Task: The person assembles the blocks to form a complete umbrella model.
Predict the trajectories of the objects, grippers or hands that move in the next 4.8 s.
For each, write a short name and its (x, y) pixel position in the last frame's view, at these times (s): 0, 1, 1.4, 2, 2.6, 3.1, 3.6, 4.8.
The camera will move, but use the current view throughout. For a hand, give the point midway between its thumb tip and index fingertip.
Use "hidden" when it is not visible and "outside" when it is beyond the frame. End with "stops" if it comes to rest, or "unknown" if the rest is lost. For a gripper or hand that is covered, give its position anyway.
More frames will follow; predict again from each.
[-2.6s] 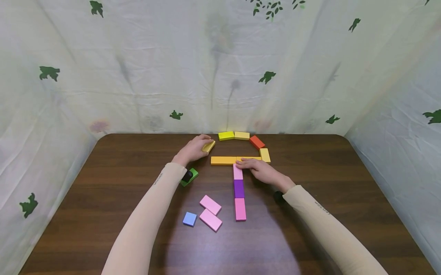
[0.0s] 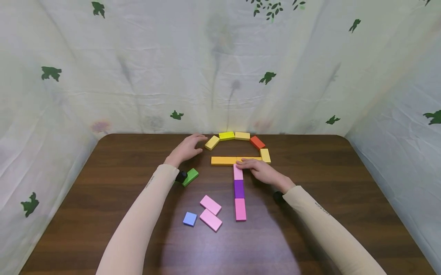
green block: (190, 177) (188, 178) (187, 180) (190, 177) (198, 164) (203, 157) stops
left hand: (198, 144) (187, 178) (186, 180) (189, 176) (196, 163) (201, 156) stops

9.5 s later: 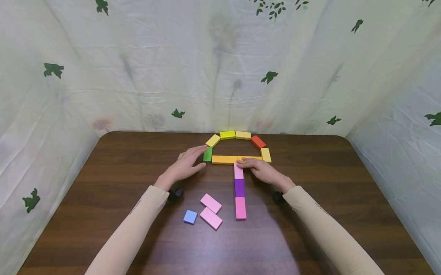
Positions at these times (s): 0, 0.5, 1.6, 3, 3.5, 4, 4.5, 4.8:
light pink block: (211, 218) (211, 218) (213, 221) (223, 229) (229, 232) (230, 237) (233, 237) (235, 234)
left hand: (201, 156) (205, 189) (209, 220) (219, 229) (224, 232) (225, 236) (228, 238) (230, 236)

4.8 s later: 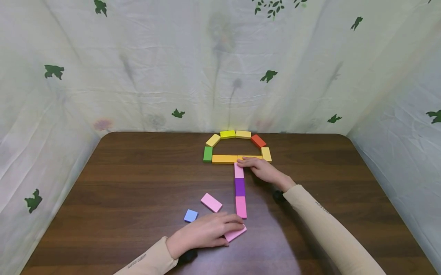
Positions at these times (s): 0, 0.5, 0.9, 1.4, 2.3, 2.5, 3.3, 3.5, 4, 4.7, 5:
light pink block: (212, 202) (212, 202) (212, 202) (212, 202) (215, 206) (215, 208) (213, 218) (214, 221) (211, 230) (214, 232) (216, 233)
left hand: (230, 235) (231, 234) (230, 234) (230, 234) (210, 209) (208, 209) (210, 216) (210, 220) (208, 229) (209, 229) (219, 232)

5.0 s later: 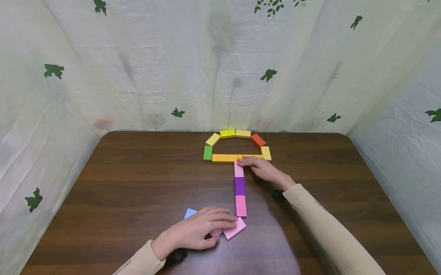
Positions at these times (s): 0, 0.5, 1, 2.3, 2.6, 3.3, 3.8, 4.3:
small blue square block: (190, 213) (190, 213) hidden hidden (191, 216) (193, 216) (198, 214) (199, 217)
left hand: (219, 230) (225, 235) (215, 227) (204, 227) (196, 218) (191, 215) (196, 216) (197, 218)

